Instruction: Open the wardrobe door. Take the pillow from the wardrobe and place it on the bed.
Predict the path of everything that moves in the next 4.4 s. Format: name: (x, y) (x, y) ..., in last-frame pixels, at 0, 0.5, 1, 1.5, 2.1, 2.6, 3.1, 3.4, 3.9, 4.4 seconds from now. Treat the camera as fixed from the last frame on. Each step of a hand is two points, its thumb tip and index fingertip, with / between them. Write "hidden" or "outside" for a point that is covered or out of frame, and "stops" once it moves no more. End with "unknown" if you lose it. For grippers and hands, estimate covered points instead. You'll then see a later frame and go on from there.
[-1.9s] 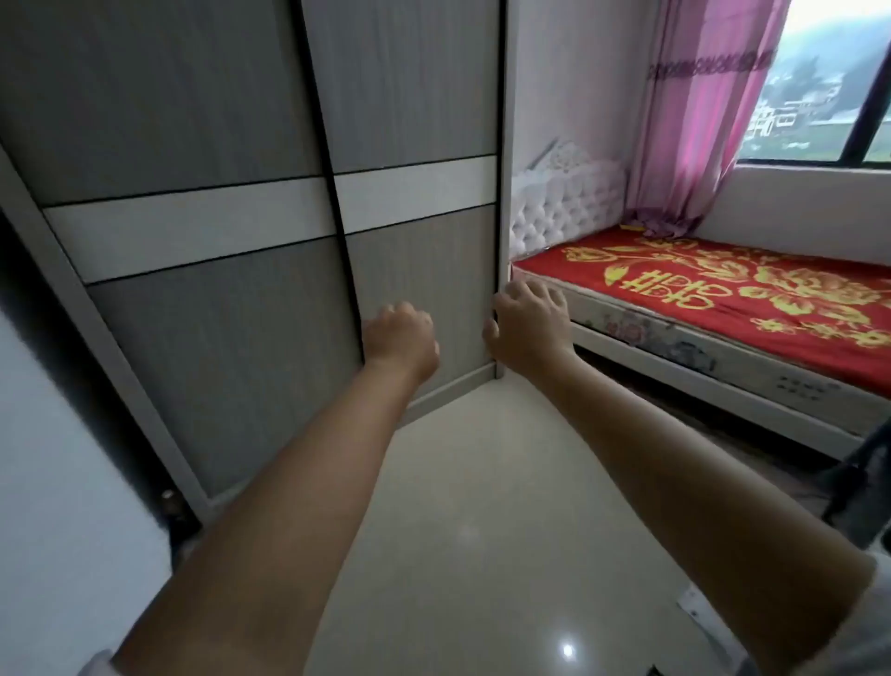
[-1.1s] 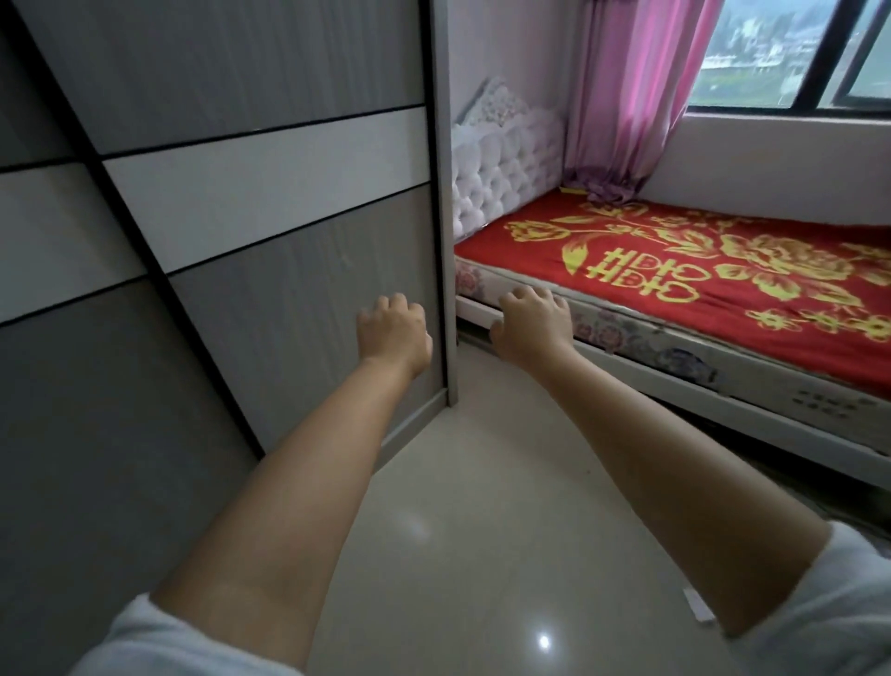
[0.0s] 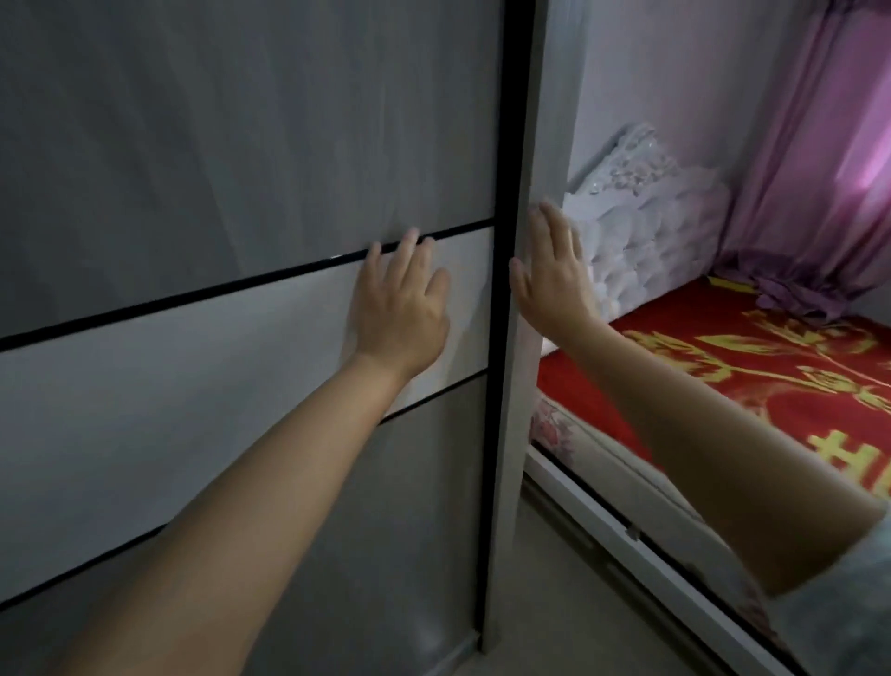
grey sliding wardrobe door with white stripe: (265, 369) (243, 357) (87, 439) outside outside outside outside outside outside hidden
colourful feather-pattern pillow: hidden hidden hidden (309, 508) (309, 508) (309, 508) (309, 508) (309, 508) (309, 508) (310, 468)
left hand: (411, 323)/(418, 297) (408, 259)/(402, 182) (69, 314)/(5, 228) outside unknown
right hand: (519, 265)/(537, 217) (530, 266)/(533, 210) (195, 270)/(195, 205) outside outside unknown

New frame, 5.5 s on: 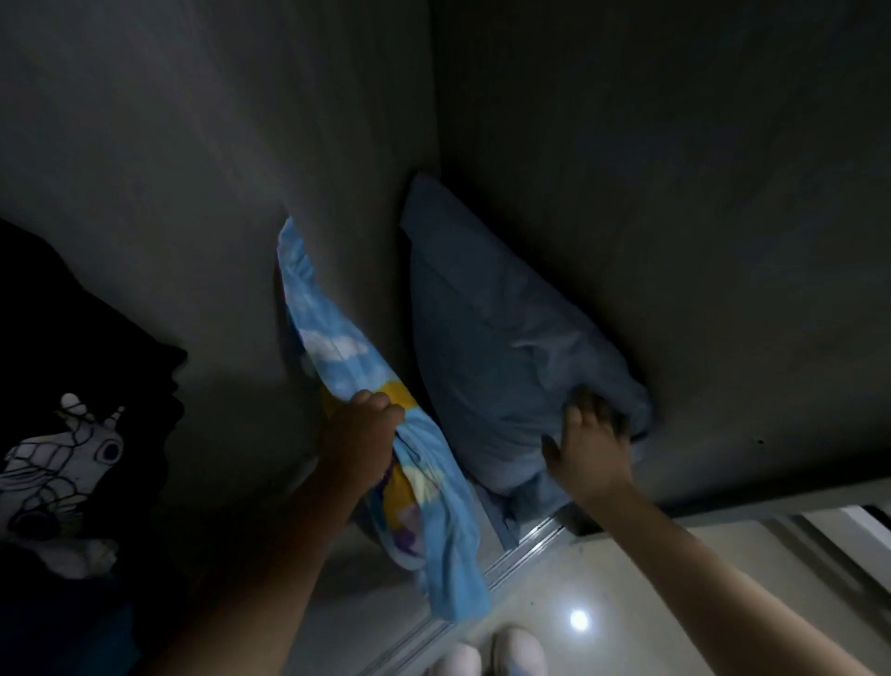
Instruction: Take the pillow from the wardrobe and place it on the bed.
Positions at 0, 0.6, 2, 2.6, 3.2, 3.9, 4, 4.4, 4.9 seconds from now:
colourful feather-pattern pillow: (390, 439) (429, 496) hidden outside outside outside outside outside outside
left hand: (376, 468)/(386, 464) (426, 443)/(417, 443) unknown
right hand: (538, 434)/(568, 403) (509, 499)/(524, 459) unknown

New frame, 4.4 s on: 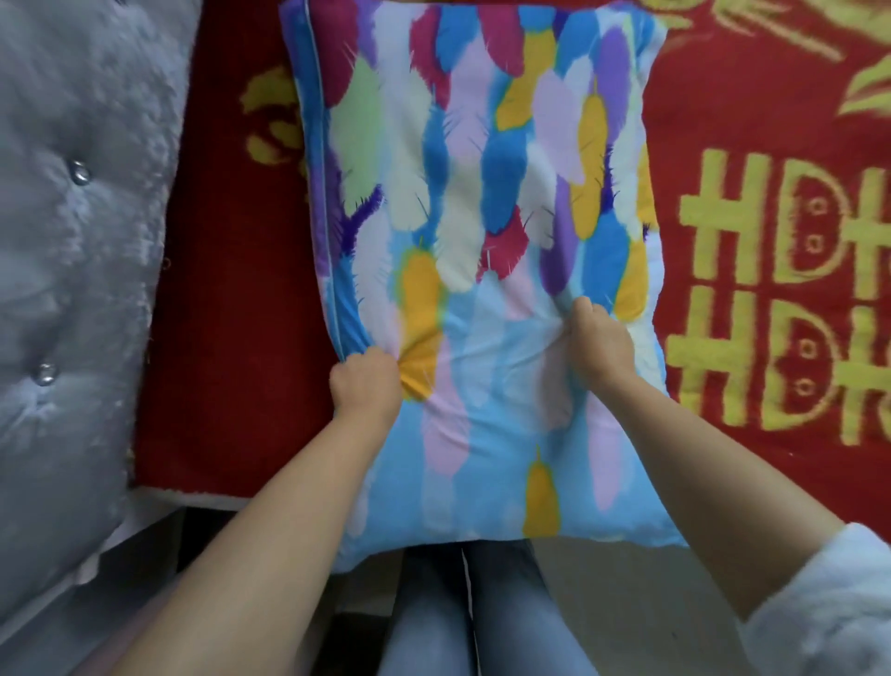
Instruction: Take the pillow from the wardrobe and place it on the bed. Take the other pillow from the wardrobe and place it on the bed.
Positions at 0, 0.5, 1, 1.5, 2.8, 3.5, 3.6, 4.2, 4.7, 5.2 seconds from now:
colourful feather-pattern pillow: (484, 300) (449, 245) outside outside outside outside stops
left hand: (383, 360)/(377, 359) (215, 151)/(224, 196) outside (324, 57)/(335, 33) (258, 123)/(258, 161) (270, 164)/(243, 134) (280, 199)/(249, 170) outside/(366, 672) outside outside
right hand: (593, 329)/(580, 324) (617, 163)/(624, 177) outside (452, 48)/(437, 55) outside (337, 198)/(341, 157) (355, 238)/(359, 195) (438, 618)/(407, 565) outside outside

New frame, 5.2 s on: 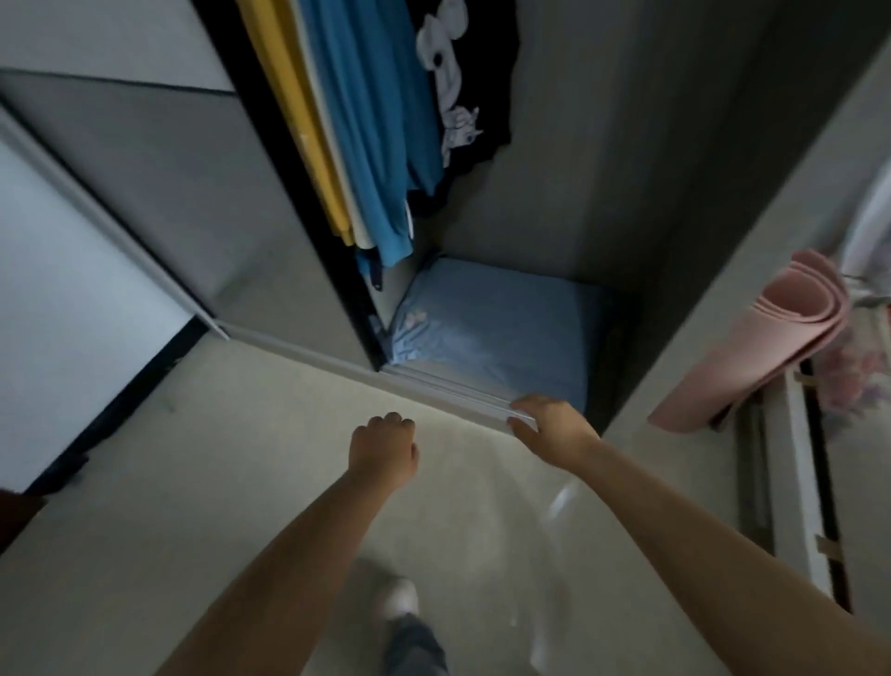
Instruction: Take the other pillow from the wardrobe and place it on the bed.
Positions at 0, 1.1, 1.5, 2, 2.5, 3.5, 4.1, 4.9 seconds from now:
blue pillow with embroidered flower: (498, 334) (498, 334) (483, 327) (468, 346) (417, 382) outside outside outside
left hand: (411, 438)/(404, 427) (396, 362)/(393, 352) (405, 356)/(400, 338) (387, 357)/(388, 356) (355, 343)/(355, 350) outside outside outside
right hand: (508, 416)/(511, 402) (437, 363)/(442, 358) (444, 349)/(446, 341) (434, 371)/(430, 362) (421, 379)/(420, 374) unknown

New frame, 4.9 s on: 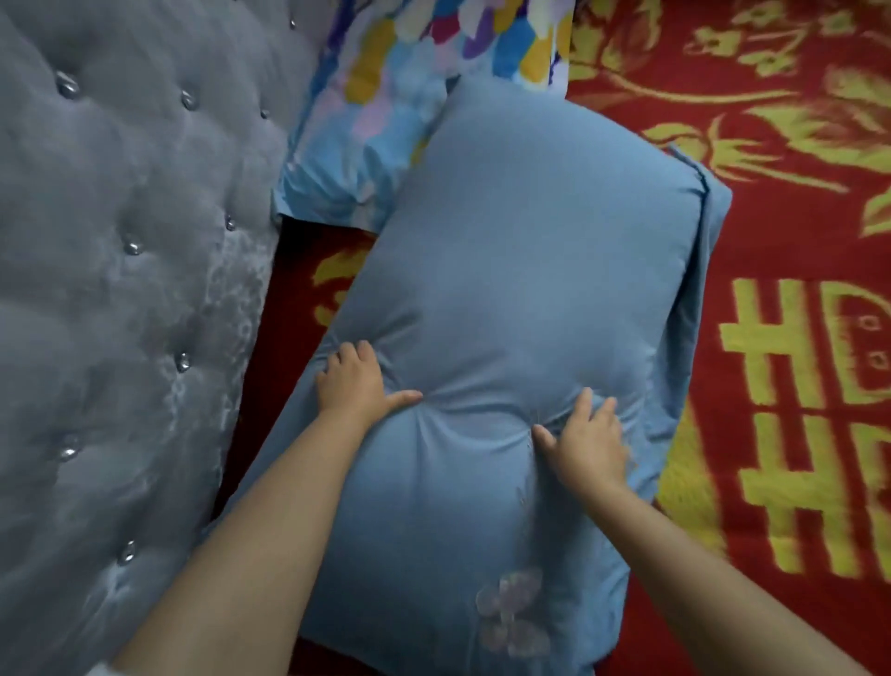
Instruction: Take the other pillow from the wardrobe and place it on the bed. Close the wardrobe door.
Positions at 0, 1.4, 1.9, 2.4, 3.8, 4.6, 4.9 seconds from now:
blue pillow with embroidered flower: (501, 369) (480, 366) (360, 561) (355, 476) outside stops
left hand: (415, 390)/(354, 346) (378, 354)/(364, 379) (177, 466)/(206, 501) (269, 523)/(253, 515) unknown
right hand: (536, 426)/(591, 391) (531, 387)/(539, 417) (442, 418)/(455, 458) (420, 504)/(439, 501) unknown

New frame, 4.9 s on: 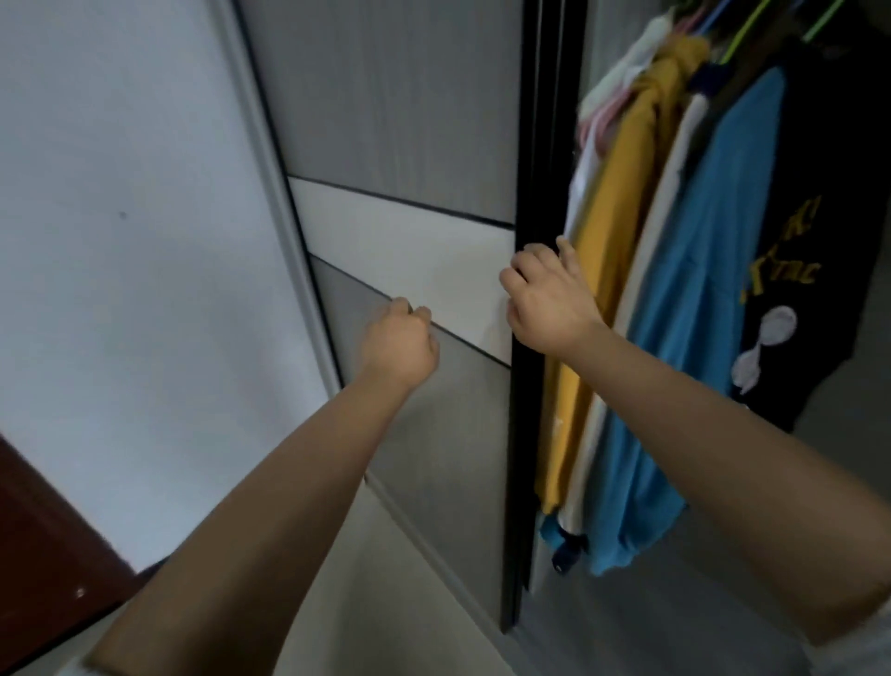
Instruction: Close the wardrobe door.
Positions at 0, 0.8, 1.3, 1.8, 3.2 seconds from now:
grey sliding wardrobe door with white stripe: (411, 262) (390, 229) (458, 241) (612, 298) outside
left hand: (424, 327)/(415, 317) (473, 196)/(473, 167) (573, 211)/(578, 175) (796, 294)/(854, 233) outside
right hand: (519, 300)/(516, 280) (504, 220)/(522, 237) (625, 240)/(646, 264) outside unknown

